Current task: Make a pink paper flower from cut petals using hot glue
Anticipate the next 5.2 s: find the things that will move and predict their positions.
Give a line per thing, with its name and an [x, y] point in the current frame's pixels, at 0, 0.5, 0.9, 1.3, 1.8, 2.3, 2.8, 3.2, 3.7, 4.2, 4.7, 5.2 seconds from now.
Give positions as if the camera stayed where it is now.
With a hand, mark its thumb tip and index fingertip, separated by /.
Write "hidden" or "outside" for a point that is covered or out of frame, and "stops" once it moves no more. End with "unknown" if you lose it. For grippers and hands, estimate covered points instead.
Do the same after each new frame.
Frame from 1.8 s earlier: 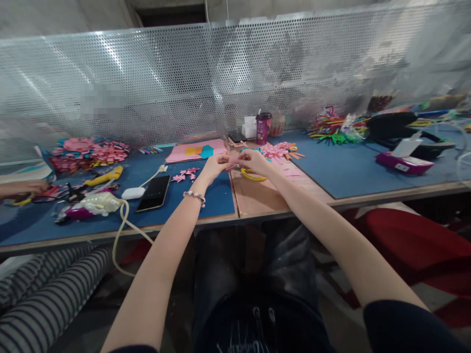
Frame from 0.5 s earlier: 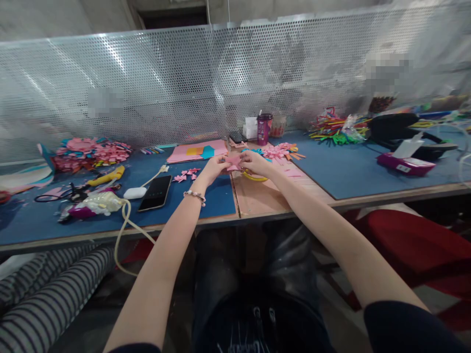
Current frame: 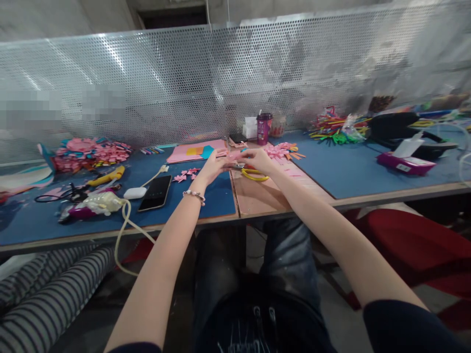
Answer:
left hand: [232, 158]/[229, 152] [234, 162]/[229, 158] [234, 162]/[232, 157] [235, 163]/[232, 158] [235, 163]/[233, 158] [231, 161]/[233, 159] [232, 162]/[233, 160] [233, 166]/[233, 166] stops
right hand: [239, 160]/[237, 160] [236, 161]/[239, 160] [236, 162]/[236, 155] [236, 162]/[237, 158] [236, 161]/[236, 158] [235, 162]/[236, 159] [236, 163]/[236, 160] [235, 164]/[236, 163] [233, 168]/[233, 170] [236, 165]/[237, 170] [236, 164]/[240, 171] [233, 169]/[242, 175]

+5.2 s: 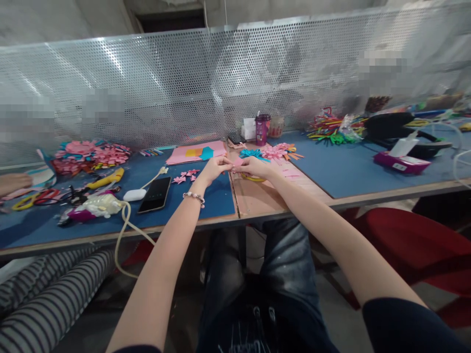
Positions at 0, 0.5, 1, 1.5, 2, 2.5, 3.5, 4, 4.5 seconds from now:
right hand: [232, 170]/[241, 176] [231, 172]/[238, 177] [233, 173]/[240, 179] [233, 174]/[239, 179] [233, 163]/[236, 172] [235, 168]/[236, 169] [235, 162]/[237, 164] [235, 161]/[238, 158] [233, 162]/[240, 161]

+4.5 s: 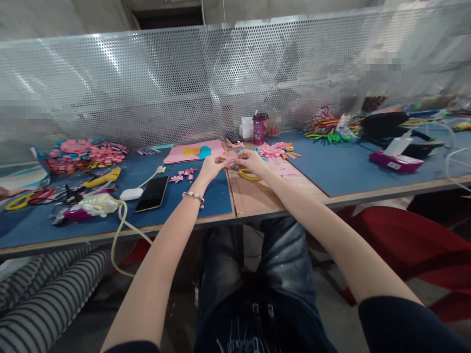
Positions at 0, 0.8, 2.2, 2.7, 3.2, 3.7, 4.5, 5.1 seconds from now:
right hand: [231, 161]/[238, 160] [231, 165]/[231, 167] [230, 167]/[234, 171] [231, 162]/[232, 168] [229, 168]/[230, 171] [229, 169]/[231, 172] [230, 173]/[233, 174] [231, 159]/[233, 170]

